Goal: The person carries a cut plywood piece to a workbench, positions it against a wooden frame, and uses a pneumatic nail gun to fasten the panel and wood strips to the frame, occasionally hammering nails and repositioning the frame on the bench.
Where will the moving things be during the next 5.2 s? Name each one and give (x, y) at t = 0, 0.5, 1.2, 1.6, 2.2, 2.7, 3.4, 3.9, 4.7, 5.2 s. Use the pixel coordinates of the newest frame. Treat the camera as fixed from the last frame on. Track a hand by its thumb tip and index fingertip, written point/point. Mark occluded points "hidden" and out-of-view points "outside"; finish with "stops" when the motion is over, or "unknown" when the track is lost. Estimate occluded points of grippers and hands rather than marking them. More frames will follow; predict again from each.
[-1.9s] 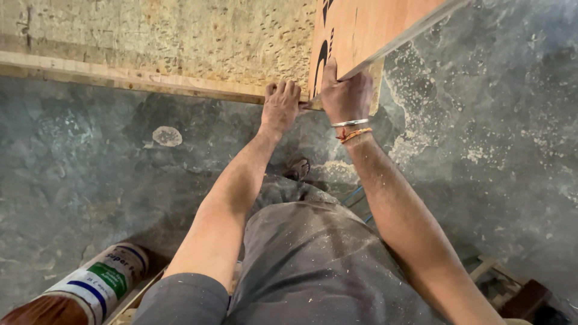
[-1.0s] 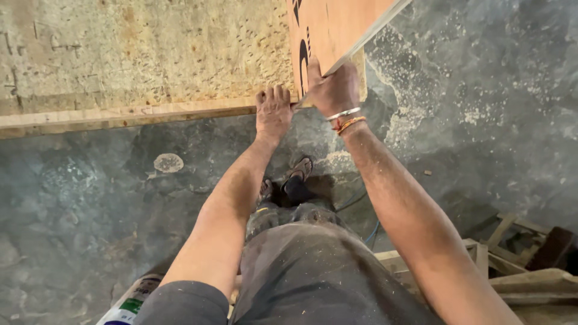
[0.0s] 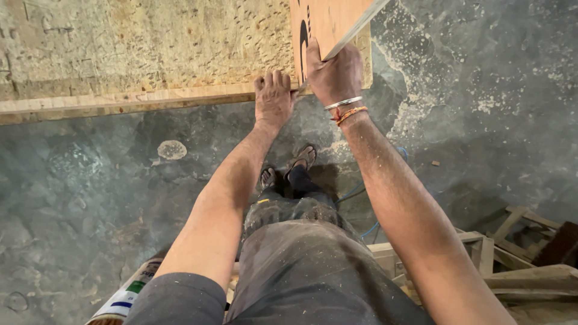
reddish plywood panel with black print: (330, 23) (329, 20) outside (274, 11) (282, 21) (290, 29) (218, 43) (190, 103) (190, 104) (204, 109)
black pneumatic nail gun: hidden hidden hidden outside outside (417, 296) (378, 99) (367, 89) (379, 123) (383, 134)
long wooden strip: (144, 97) (139, 97) (110, 96) (188, 82) (150, 89) (110, 96) (152, 88) hidden hidden hidden
left hand: (298, 93)/(285, 79) (301, 93)/(286, 73) (285, 81)/(265, 49) (293, 55)/(259, 26) unknown
right hand: (313, 39)/(316, 44) (313, 41)/(315, 42) (294, 62)/(305, 46) (365, 198)/(374, 196) outside (395, 292)/(385, 293) (360, 128)/(363, 140) (356, 124)/(360, 132) (369, 152)/(375, 164) (373, 162)/(376, 173)

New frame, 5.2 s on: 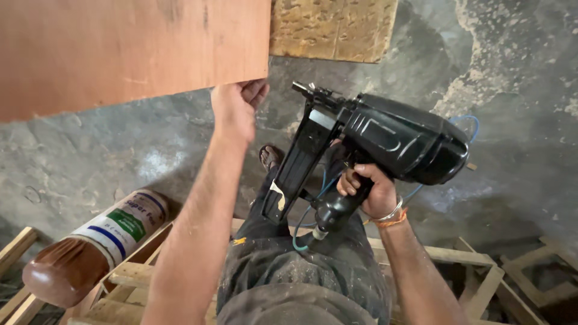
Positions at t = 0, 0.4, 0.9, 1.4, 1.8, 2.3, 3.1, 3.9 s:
reddish plywood panel with black print: (135, 50) (129, 75) (136, 94) (141, 104) (137, 103) (133, 104) (231, 18) outside
black pneumatic nail gun: (361, 149) (353, 141) (341, 112) (339, 106) (350, 121) (344, 105) (365, 212) (360, 321)
long wooden strip: hidden hidden hidden hidden hidden hidden (110, 37) (104, 21)
left hand: (235, 68)/(250, 68) (245, 77)/(257, 76) (198, 46)/(208, 38) (218, 40)/(225, 33) (215, 36)/(223, 28) (216, 35)/(223, 28) (222, 37)/(251, 38) (240, 13)/(264, 24)
right hand: (361, 167)/(361, 181) (354, 168)/(356, 186) (350, 152)/(327, 144) (349, 148)/(331, 142) (358, 159)/(360, 171) (352, 150)/(344, 155) (352, 203)/(345, 215) (340, 272)/(330, 278)

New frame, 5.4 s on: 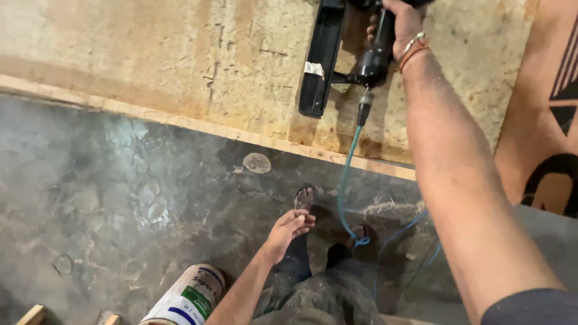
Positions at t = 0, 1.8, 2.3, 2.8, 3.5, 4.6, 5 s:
reddish plywood panel with black print: (546, 117) (549, 156) (533, 143) (520, 132) (535, 114) (554, 106) (563, 104)
black pneumatic nail gun: (352, 41) (448, 73) stops
wooden-handled hammer: hidden outside (452, 240) (447, 221) (452, 206) (439, 249) (451, 234)
left hand: (299, 216)/(307, 215) (498, 192)/(508, 173) unknown
right hand: outside/(370, 7) outside (412, 213)/(397, 204) (402, 201)/(385, 189) (402, 186)/(381, 175) (402, 235)/(394, 217) (404, 215)/(391, 200)

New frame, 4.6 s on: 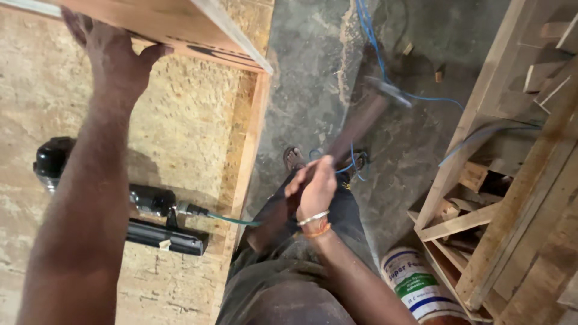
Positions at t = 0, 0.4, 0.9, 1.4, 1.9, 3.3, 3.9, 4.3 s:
reddish plywood panel with black print: (176, 27) (171, 24) (165, 19) (141, 5) outside stops
black pneumatic nail gun: (135, 203) (135, 203) (135, 203) (135, 203) hidden (90, 239) (263, 174) outside
wooden-handled hammer: (330, 158) (310, 154) (297, 113) (294, 66) (521, 168) hidden hidden hidden
left hand: (168, 50)/(136, 3) (170, 51)/(134, 4) (173, 55)/(152, 24) (169, 54)/outside (341, 160)/(337, 146) (340, 179)/(334, 175) (377, 150)/(372, 152) (354, 78)/(349, 82)
right hand: (328, 161)/(309, 167) (306, 160)/(291, 172) (286, 100)/(282, 112) (265, 55)/(265, 64) (486, 171)/(508, 172) (110, 200)/(119, 191) (294, 169)/(301, 163) (435, 51)/(443, 43)

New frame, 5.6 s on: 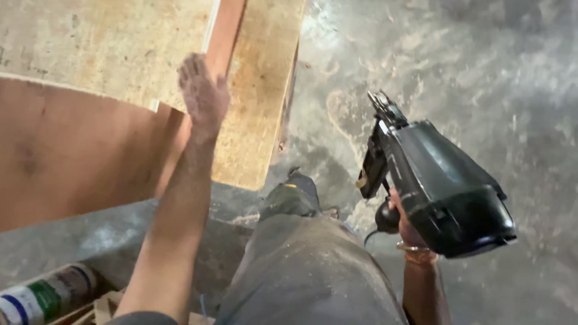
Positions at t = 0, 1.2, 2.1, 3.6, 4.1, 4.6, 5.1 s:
reddish plywood panel with black print: (117, 144) (259, 93) outside stops
black pneumatic nail gun: (424, 181) outside outside outside (404, 23) (392, 8) outside
left hand: (223, 78)/(209, 61) (273, 48)/(260, 55) outside outside stops
right hand: (396, 193)/(395, 201) (469, 10)/(471, 15) outside (407, 10)/(410, 23) (398, 34)/(398, 46) (384, 18)/(379, 28) outside/(354, 9)

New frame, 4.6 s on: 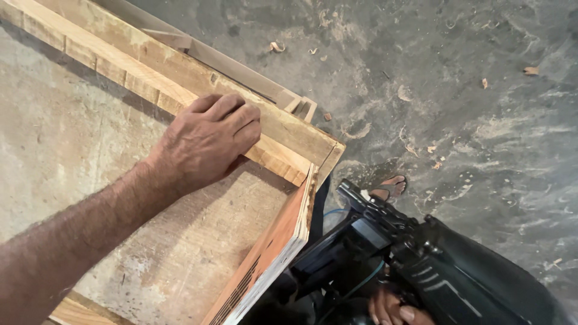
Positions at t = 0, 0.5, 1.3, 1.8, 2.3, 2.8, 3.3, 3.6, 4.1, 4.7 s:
reddish plywood panel with black print: (269, 253) (269, 253) (269, 253) (269, 253) (269, 253) (298, 312) (295, 318) (294, 306) (294, 286) (291, 284)
black pneumatic nail gun: (429, 266) (410, 257) (404, 255) (410, 256) (446, 267) (504, 299) (470, 287) (435, 278) (410, 262) (415, 262)
long wooden strip: (86, 313) (86, 313) (86, 313) (86, 313) (86, 313) outside outside outside outside outside
long wooden strip: (144, 83) (151, 86) (154, 89) (150, 87) (179, 95) (238, 134) (256, 143) (254, 140) (208, 105) (199, 101)
left hand: (248, 157)/(252, 126) (245, 162)/(254, 128) (247, 157)/(249, 127) (245, 160)/(248, 125) (266, 196)/(259, 194) (327, 203)/(338, 198) (330, 196)/(338, 185) (322, 196)/(327, 194) (298, 180)/(291, 148) (270, 170)/(280, 151)
right hand: (397, 298)/(386, 296) (390, 289)/(362, 260) (385, 283)/(358, 257) (384, 280)/(359, 261) (424, 296)/(398, 267) outside/(447, 292) (442, 316)/(416, 280) (413, 307)/(390, 276) (393, 286)/(371, 259) (392, 285)/(375, 262)

